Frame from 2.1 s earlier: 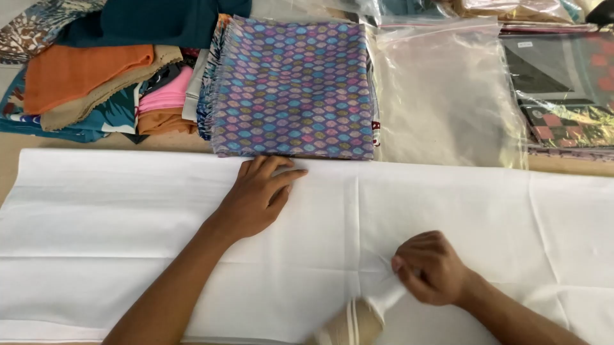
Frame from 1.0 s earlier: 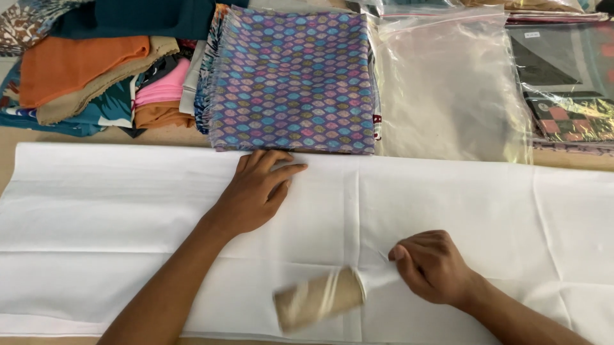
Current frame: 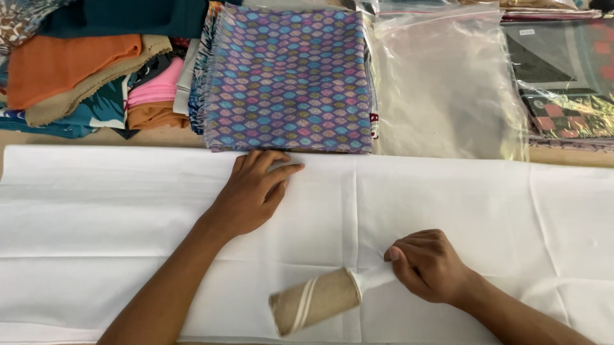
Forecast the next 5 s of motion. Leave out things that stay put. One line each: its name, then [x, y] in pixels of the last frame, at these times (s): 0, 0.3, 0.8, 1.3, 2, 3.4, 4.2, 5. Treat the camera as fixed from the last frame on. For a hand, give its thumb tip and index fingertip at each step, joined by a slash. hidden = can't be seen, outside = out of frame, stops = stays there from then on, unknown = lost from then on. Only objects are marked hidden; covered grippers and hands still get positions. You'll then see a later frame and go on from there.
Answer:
lint roller with white handle: [338, 291] [342, 327] [349, 331] [351, 333] [337, 313] [353, 331] [339, 317] [340, 311]
right hand: [394, 250]/[395, 264] [378, 273]/[410, 287] [377, 281]/[409, 290] [375, 284]/[410, 294] [386, 263]/[409, 279] [387, 274]/[414, 289] [380, 270]/[409, 284] [390, 259]/[400, 275]

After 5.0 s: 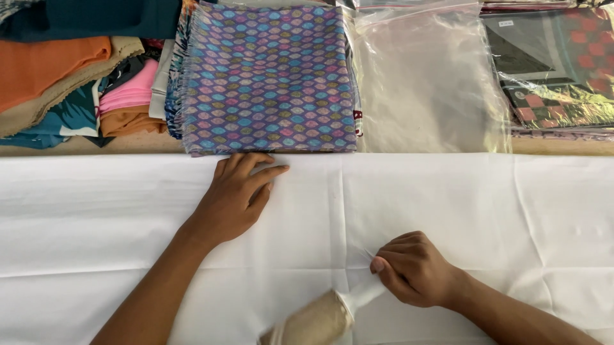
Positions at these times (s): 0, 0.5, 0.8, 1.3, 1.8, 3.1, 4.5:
lint roller with white handle: [329, 314] [325, 305] [332, 330] [347, 337] [346, 336] [321, 287] [331, 307]
right hand: [377, 259]/[388, 275] [377, 255]/[402, 273] [367, 277]/[398, 288] [367, 289]/[398, 297] [369, 284]/[400, 292] [378, 248]/[405, 266] [380, 256]/[406, 273]

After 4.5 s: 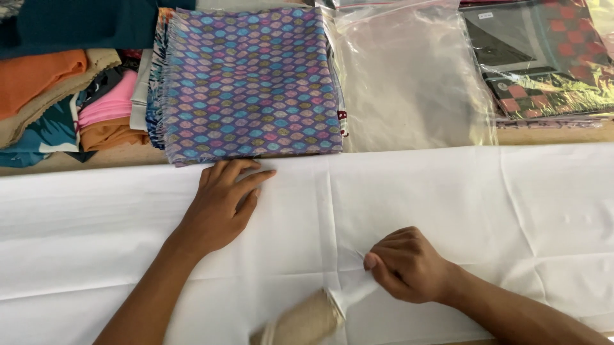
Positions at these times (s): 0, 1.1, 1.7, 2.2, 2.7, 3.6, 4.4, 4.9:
lint roller with white handle: [321, 312] [319, 307] [311, 294] [313, 298] [313, 299] [322, 304] [330, 330] [330, 325]
right hand: [368, 257]/[396, 272] [367, 252]/[396, 267] [362, 256]/[392, 269] [360, 256]/[392, 269] [359, 259]/[390, 272] [371, 248]/[379, 265] [360, 267]/[394, 277] [368, 265]/[391, 277]

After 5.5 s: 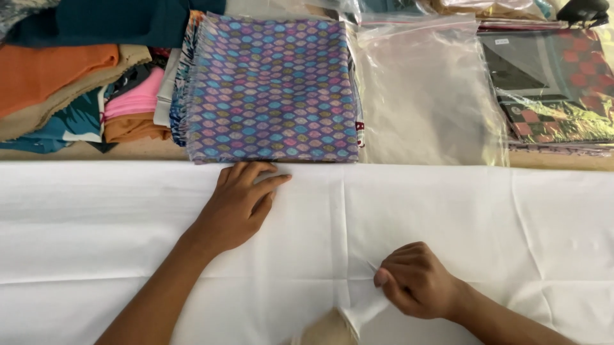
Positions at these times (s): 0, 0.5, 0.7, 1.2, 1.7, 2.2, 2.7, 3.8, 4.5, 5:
lint roller with white handle: [338, 329] [333, 322] [323, 312] [322, 306] [323, 309] [323, 307] [328, 312] [347, 339] [333, 321] [340, 337]
right hand: [381, 273]/[391, 288] [379, 269]/[390, 284] [370, 272]/[402, 287] [371, 267]/[402, 283] [372, 268]/[402, 283] [371, 267]/[402, 283] [374, 267]/[405, 284] [382, 279]/[410, 291] [383, 269]/[392, 283] [378, 280]/[407, 292]

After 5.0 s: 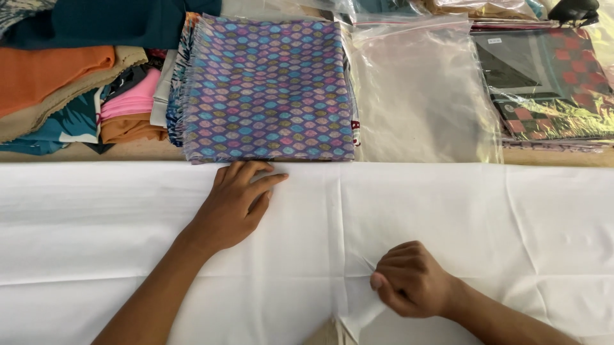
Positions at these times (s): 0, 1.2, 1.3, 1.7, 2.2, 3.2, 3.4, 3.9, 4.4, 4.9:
lint roller with white handle: [338, 333] [321, 294] [332, 330] [317, 290] [317, 293] [315, 287] [340, 335] stops
right hand: [375, 275]/[403, 287] [374, 258]/[400, 276] [368, 281]/[397, 292] [370, 259]/[398, 275] [370, 260]/[398, 275] [370, 260]/[397, 276] [367, 283]/[396, 293] [366, 282]/[397, 294] [366, 280]/[397, 292] [365, 276]/[396, 289]

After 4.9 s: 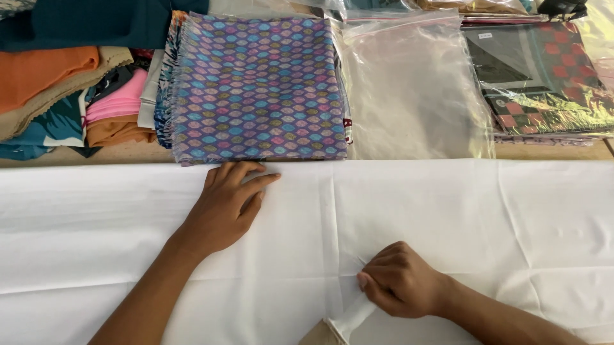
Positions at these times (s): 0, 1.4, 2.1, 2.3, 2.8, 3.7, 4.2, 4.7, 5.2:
lint roller with white handle: [333, 333] [318, 329] [326, 325] [309, 292] [309, 299] [311, 295] [302, 274] [287, 304] [285, 290]
right hand: [359, 276]/[390, 288] [356, 279]/[388, 290] [368, 268]/[392, 281] [362, 259]/[389, 275] [359, 265]/[387, 279] [369, 253]/[393, 272] [364, 256]/[367, 266] [352, 290]/[349, 284] [336, 305]/[349, 278]

